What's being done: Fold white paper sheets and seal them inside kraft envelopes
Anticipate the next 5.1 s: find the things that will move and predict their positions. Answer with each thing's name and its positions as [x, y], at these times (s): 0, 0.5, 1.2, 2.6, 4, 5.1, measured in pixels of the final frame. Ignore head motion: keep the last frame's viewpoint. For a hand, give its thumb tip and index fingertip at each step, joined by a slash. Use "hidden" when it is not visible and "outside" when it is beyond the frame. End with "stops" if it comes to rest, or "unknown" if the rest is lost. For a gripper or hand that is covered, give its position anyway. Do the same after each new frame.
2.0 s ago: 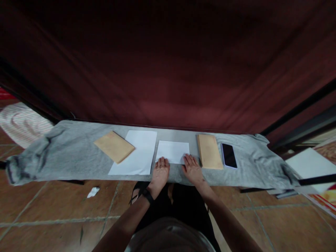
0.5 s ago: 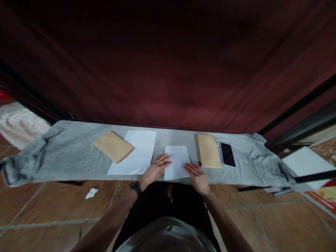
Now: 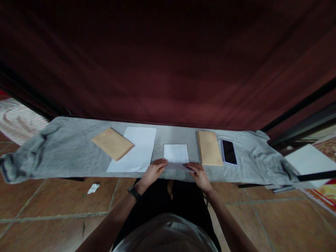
left hand: [163, 167]/[169, 165] [165, 162]/[165, 164] [165, 163]/[166, 163] [173, 160]/[174, 151] [172, 155]/[171, 146] [162, 160]/[157, 151]
right hand: [191, 172]/[185, 166] [188, 160]/[187, 162] [187, 161]/[186, 161] [179, 156]/[180, 150] [177, 171]/[180, 160] [174, 174]/[179, 163]

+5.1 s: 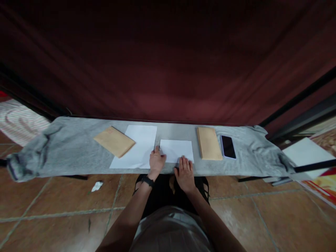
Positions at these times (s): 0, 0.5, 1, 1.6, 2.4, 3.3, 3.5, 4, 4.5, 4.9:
folded white paper sheet: [176, 151] [175, 139] [177, 150] stops
left hand: [163, 155]/[158, 147] [164, 141]/[168, 140] [166, 152]/[159, 141] [179, 153]/[176, 144] [171, 154]/[166, 145] [170, 157]/[174, 148] [169, 159]/[175, 150] [169, 160]/[175, 153] [184, 157]/[182, 148] [175, 150]/[176, 142]
right hand: [175, 168]/[179, 158] [181, 153]/[179, 147] [181, 161]/[178, 164] [176, 154]/[174, 145] [181, 151]/[185, 143] [182, 156]/[186, 148] [186, 156]/[192, 149] [189, 154]/[193, 152] [192, 156]/[192, 156] [177, 150]/[175, 145]

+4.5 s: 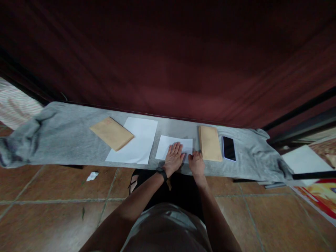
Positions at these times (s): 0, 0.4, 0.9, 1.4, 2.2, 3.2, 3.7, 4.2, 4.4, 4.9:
folded white paper sheet: [175, 148] [175, 148] [174, 149] [175, 149] [175, 149] [175, 149] [175, 149] [175, 149] [176, 149] [193, 132]
left hand: [184, 155]/[183, 147] [175, 148]/[176, 139] [172, 146]/[169, 138] [174, 158]/[176, 149] [170, 172]/[174, 161] [166, 174]/[166, 161] [175, 164]/[175, 153] [174, 152]/[172, 143] [168, 153]/[166, 144] [176, 158]/[175, 142]
right hand: [192, 156]/[192, 155] [177, 148]/[176, 142] [178, 150]/[181, 142] [181, 152]/[185, 144] [179, 170]/[180, 159] [190, 158]/[192, 156] [191, 157]/[190, 157] [190, 158]/[190, 158] [190, 157]/[190, 158] [203, 150]/[200, 148]

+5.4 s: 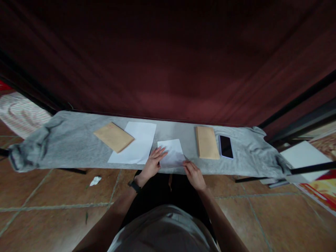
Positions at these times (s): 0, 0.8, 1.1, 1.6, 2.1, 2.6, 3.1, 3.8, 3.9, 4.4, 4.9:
folded white paper sheet: [172, 154] [172, 153] [172, 152] [172, 150] [173, 148] stops
left hand: [158, 163]/[169, 154] [161, 165]/[171, 159] [162, 164]/[165, 162] [163, 160]/[164, 159] [163, 148]/[161, 153] [164, 145]/[162, 147] stops
right hand: [185, 168]/[182, 167] [184, 168]/[179, 163] [185, 167]/[180, 162] [183, 161]/[181, 161] [183, 151]/[183, 155] [183, 148]/[185, 151] [183, 147]/[186, 150] [182, 147]/[186, 149] [182, 147]/[186, 148] [183, 147]/[185, 143] [182, 147]/[181, 143]

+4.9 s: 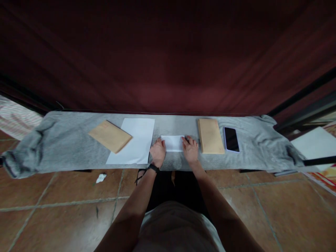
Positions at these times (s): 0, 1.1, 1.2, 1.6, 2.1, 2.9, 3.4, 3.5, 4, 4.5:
left hand: [163, 142]/[161, 142] [162, 142]/[159, 141] [162, 142]/[159, 140] [179, 148]/[178, 140] [179, 149]/[177, 140] [178, 149]/[177, 140] [170, 153]/[170, 143] [176, 158]/[179, 149] [179, 163]/[180, 153] [179, 163]/[181, 154]
right hand: [184, 144]/[182, 138] [183, 143]/[182, 138] [183, 143]/[182, 138] [183, 144]/[182, 139] [183, 144]/[183, 138] [178, 159]/[180, 148] [179, 160]/[181, 148] [181, 159]/[181, 149] [180, 150]/[180, 142] [180, 153]/[180, 144]

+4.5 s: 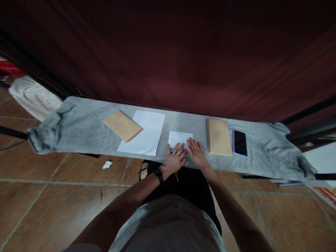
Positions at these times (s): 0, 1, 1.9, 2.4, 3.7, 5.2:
folded white paper sheet: [180, 141] [180, 140] [181, 140] [181, 139] [181, 140] [185, 136]
left hand: [186, 159]/[188, 151] [186, 159]/[189, 150] [186, 158]/[187, 147] [186, 158]/[187, 146] [189, 158]/[188, 147] [189, 135]/[188, 136]
right hand: [188, 149]/[187, 141] [189, 145]/[189, 138] [191, 149]/[194, 144] [192, 147]/[192, 148] [191, 146]/[190, 139] [196, 140]/[196, 133]

